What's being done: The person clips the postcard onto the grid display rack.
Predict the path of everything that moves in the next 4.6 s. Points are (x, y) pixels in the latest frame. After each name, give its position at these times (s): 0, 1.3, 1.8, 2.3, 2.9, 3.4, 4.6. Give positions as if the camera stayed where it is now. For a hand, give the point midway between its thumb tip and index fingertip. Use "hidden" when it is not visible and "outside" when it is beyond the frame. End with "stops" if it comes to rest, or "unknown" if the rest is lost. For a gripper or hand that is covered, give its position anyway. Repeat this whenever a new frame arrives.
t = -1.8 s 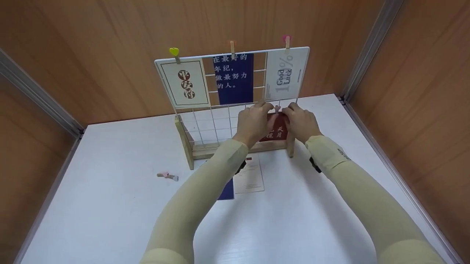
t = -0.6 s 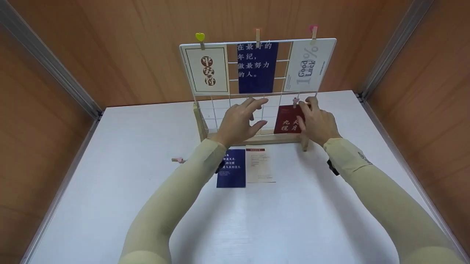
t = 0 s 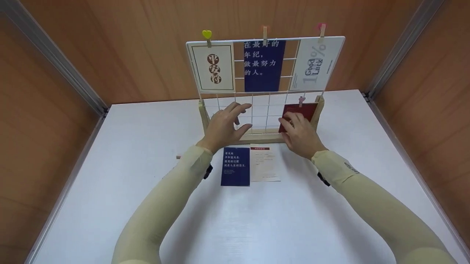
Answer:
left hand: (248, 115) (200, 129) (192, 147) (191, 158) (191, 163) (197, 162) (201, 162)
right hand: (278, 127) (266, 154) (264, 156) (263, 155) (263, 155) (263, 153) (266, 147)

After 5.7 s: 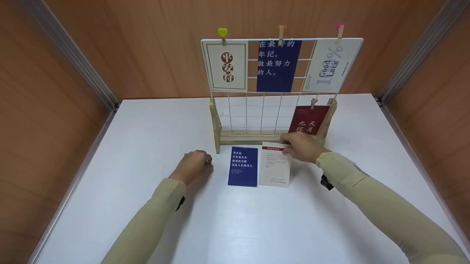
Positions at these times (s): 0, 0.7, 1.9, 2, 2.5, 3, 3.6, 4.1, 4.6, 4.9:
white postcard with red header: (275, 164) (275, 156) (271, 119) (271, 118) (271, 116) (270, 117) stops
left hand: (208, 164) (208, 163) (217, 160) (218, 160) (220, 161) (221, 162) (222, 164) (223, 163) (230, 151) (240, 140)
right hand: (278, 150) (278, 143) (279, 112) (279, 110) (277, 104) (277, 106) stops

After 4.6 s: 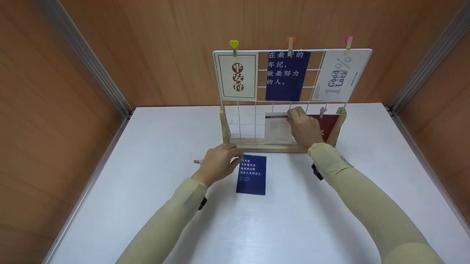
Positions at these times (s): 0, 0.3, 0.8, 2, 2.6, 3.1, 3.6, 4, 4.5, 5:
left hand: (239, 158) (249, 148) (264, 128) (276, 112) (279, 112) (279, 110) (276, 112) (277, 112) (276, 112) (277, 117)
right hand: (286, 116) (286, 117) (285, 117) (286, 119) (286, 119) (286, 119) (287, 119) (286, 117) (285, 119) (282, 125)

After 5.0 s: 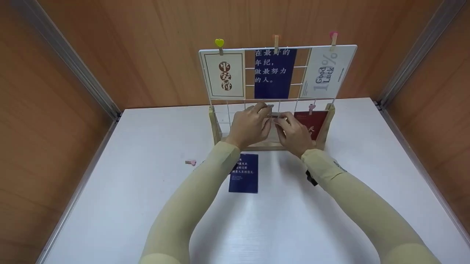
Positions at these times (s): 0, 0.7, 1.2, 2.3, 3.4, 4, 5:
left hand: (267, 115) (248, 121) (227, 117) (194, 143) (194, 159) stops
right hand: (272, 123) (257, 143) (250, 154) (249, 165) (247, 163) (249, 161) (249, 157)

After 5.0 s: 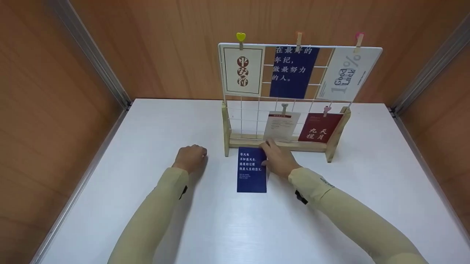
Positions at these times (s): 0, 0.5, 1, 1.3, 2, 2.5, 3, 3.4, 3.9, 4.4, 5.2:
blue postcard with small white text: (252, 169) (252, 169) (252, 167) (252, 167) (249, 164) (246, 165) (244, 150) (244, 142) (244, 132) (241, 124) (240, 122)
right hand: (258, 156) (257, 153) (256, 151) (256, 151) (254, 149) (251, 152) (250, 142) (251, 134) (250, 124) (247, 117) (247, 111)

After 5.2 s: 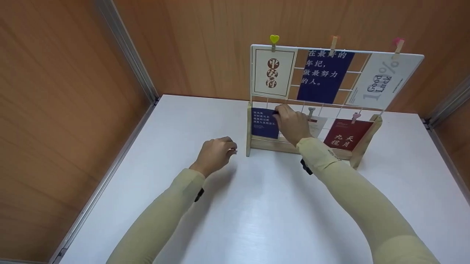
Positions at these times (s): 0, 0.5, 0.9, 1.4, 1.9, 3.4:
wooden clip with pale pink decoration: (234, 150) (241, 132) (250, 121) hidden hidden (264, 108)
left hand: (232, 151) (242, 133) (250, 120) (258, 110) (262, 107) (264, 107)

